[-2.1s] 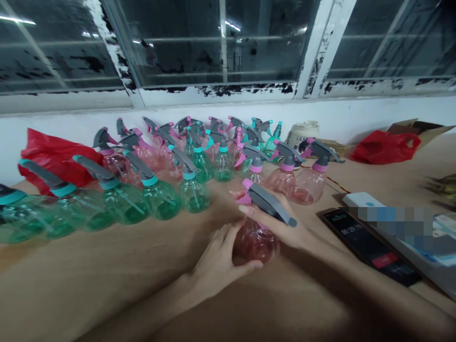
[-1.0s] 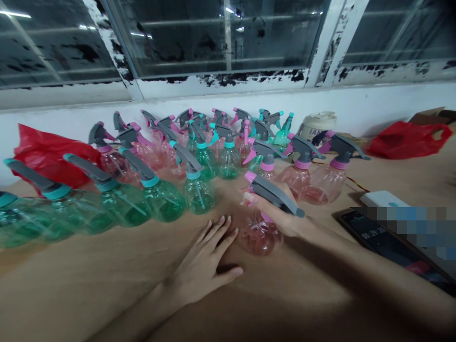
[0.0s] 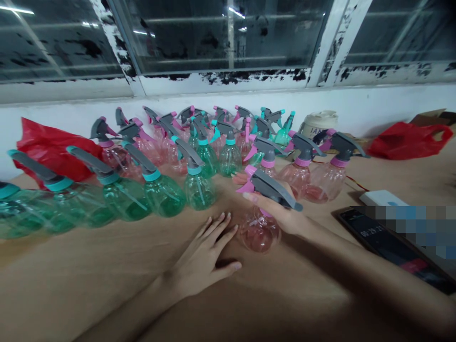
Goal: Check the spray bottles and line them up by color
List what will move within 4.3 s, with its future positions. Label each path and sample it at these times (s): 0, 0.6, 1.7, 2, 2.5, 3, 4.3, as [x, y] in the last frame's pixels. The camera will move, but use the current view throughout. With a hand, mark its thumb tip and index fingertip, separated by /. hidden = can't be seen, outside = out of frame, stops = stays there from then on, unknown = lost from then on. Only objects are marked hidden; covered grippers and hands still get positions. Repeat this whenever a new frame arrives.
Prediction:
right hand: [246, 197]/[255, 201] [246, 195]/[242, 191] [245, 196]/[255, 202] [245, 196]/[251, 199] [246, 194]/[246, 199] [244, 198]/[240, 188] [246, 196]/[247, 203]

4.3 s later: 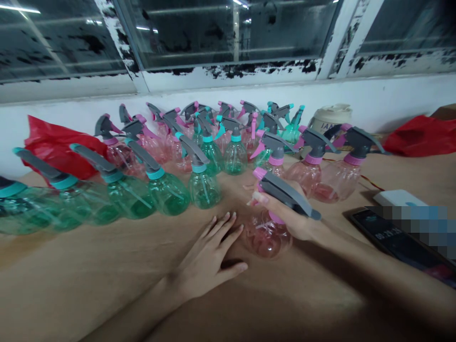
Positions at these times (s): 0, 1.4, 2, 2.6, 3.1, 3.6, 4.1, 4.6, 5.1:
pink spray bottle with grey head: [273, 219] [271, 217] [273, 219] [271, 219] [269, 213] [267, 209] [239, 178] [236, 171] [237, 170]
right hand: [255, 196]/[255, 203] [252, 204]/[245, 189] [253, 198]/[258, 204] [252, 208]/[244, 195] unknown

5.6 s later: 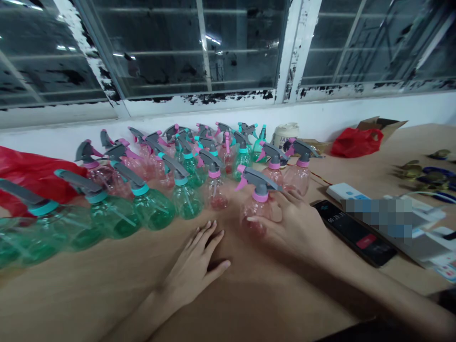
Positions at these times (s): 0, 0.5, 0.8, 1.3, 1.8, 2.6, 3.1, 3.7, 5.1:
pink spray bottle with grey head: [258, 203] [262, 214] [250, 212] [233, 206] stops
right hand: [252, 216]/[266, 195] [251, 201]/[248, 181] [237, 195]/[235, 195] [228, 193]/[226, 195] [230, 194]/[228, 199] [228, 198]/[223, 197] [229, 195]/[232, 210] [227, 198]/[219, 195] [226, 196]/[231, 207]

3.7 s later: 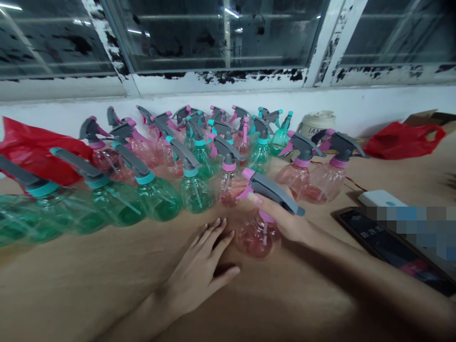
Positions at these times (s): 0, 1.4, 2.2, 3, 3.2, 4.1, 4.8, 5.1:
right hand: [246, 199]/[236, 193] [245, 197]/[249, 209] [244, 201]/[235, 191] [247, 198]/[249, 209] [247, 199]/[247, 208] [246, 202]/[249, 208] [246, 203]/[247, 207] [246, 216]/[261, 220]

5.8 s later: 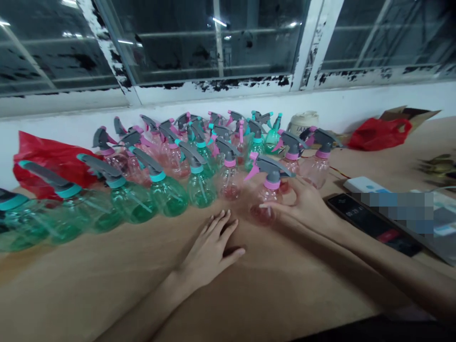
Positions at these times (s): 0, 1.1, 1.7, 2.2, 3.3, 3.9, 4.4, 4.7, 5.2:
pink spray bottle with grey head: [268, 192] [260, 163] stops
pink spray bottle with grey head: [290, 162] [291, 160] [288, 163] [297, 200] [266, 202] [265, 197] stops
right hand: [264, 206]/[273, 184] [278, 170]/[283, 162] [283, 168]/[294, 160] [289, 216]/[299, 197] [252, 183]/[246, 184] [255, 179]/[254, 186] [255, 182]/[252, 188] [256, 183]/[249, 182] [254, 184]/[246, 182]

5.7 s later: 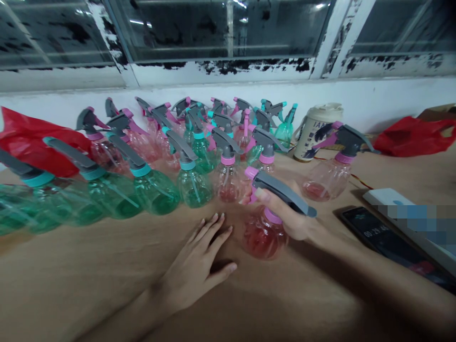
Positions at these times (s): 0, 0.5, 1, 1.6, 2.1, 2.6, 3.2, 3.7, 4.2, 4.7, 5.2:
right hand: [253, 193]/[252, 202] [250, 208]/[238, 203] [249, 207]/[239, 196] [248, 209]/[237, 199] [247, 204]/[248, 213] [249, 202]/[243, 198] [249, 203]/[243, 204] [247, 200]/[257, 209] [249, 205]/[247, 207] [250, 206]/[240, 196] [250, 205]/[243, 205]

